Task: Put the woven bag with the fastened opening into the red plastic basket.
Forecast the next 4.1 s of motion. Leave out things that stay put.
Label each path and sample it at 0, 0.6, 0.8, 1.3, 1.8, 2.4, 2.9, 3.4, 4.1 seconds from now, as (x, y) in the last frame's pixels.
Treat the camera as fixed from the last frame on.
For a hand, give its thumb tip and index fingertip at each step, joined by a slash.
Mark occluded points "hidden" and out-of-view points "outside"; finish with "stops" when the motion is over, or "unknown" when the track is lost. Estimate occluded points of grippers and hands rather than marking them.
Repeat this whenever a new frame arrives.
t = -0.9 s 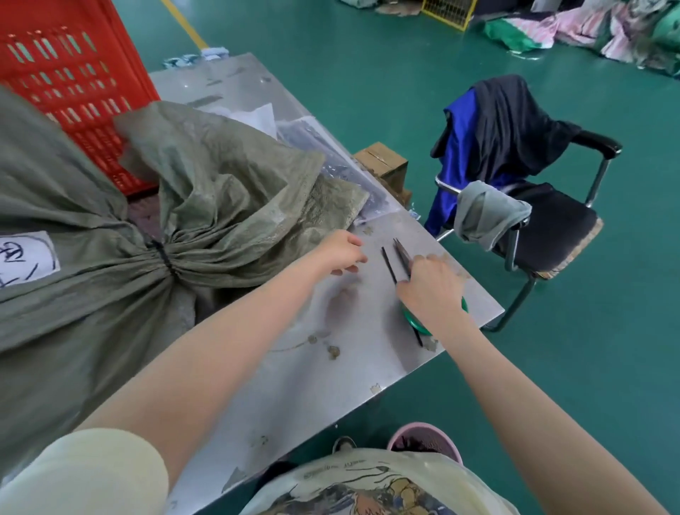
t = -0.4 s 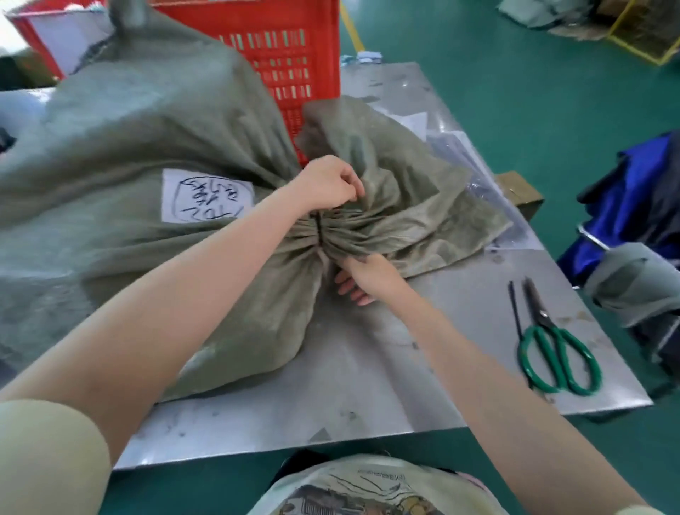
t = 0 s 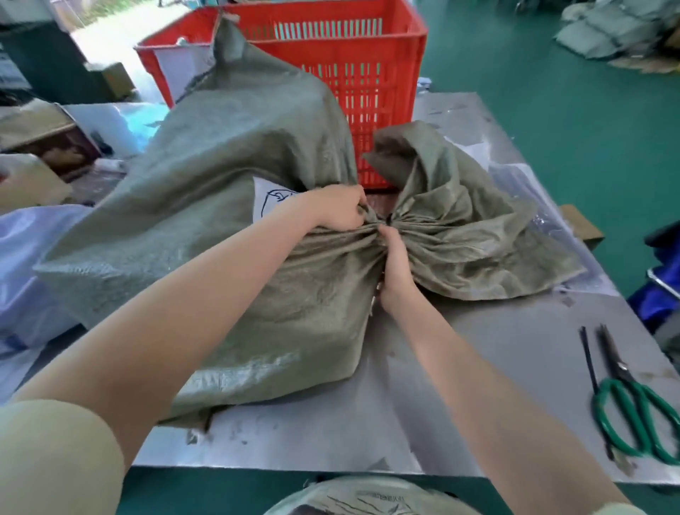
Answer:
gray-green woven bag with white label: (260, 234) (270, 214) (285, 204) (283, 214) (254, 148) outside outside outside (292, 45)
left hand: (359, 215)/(361, 201) (301, 94)/(280, 92) (255, 67)/(236, 75) (231, 119)/(212, 135) outside outside outside outside (266, 19)/(263, 19)
right hand: (369, 220)/(353, 234) (334, 106)/(329, 111) (285, 55)/(285, 68) (248, 113)/(316, 118) outside unknown

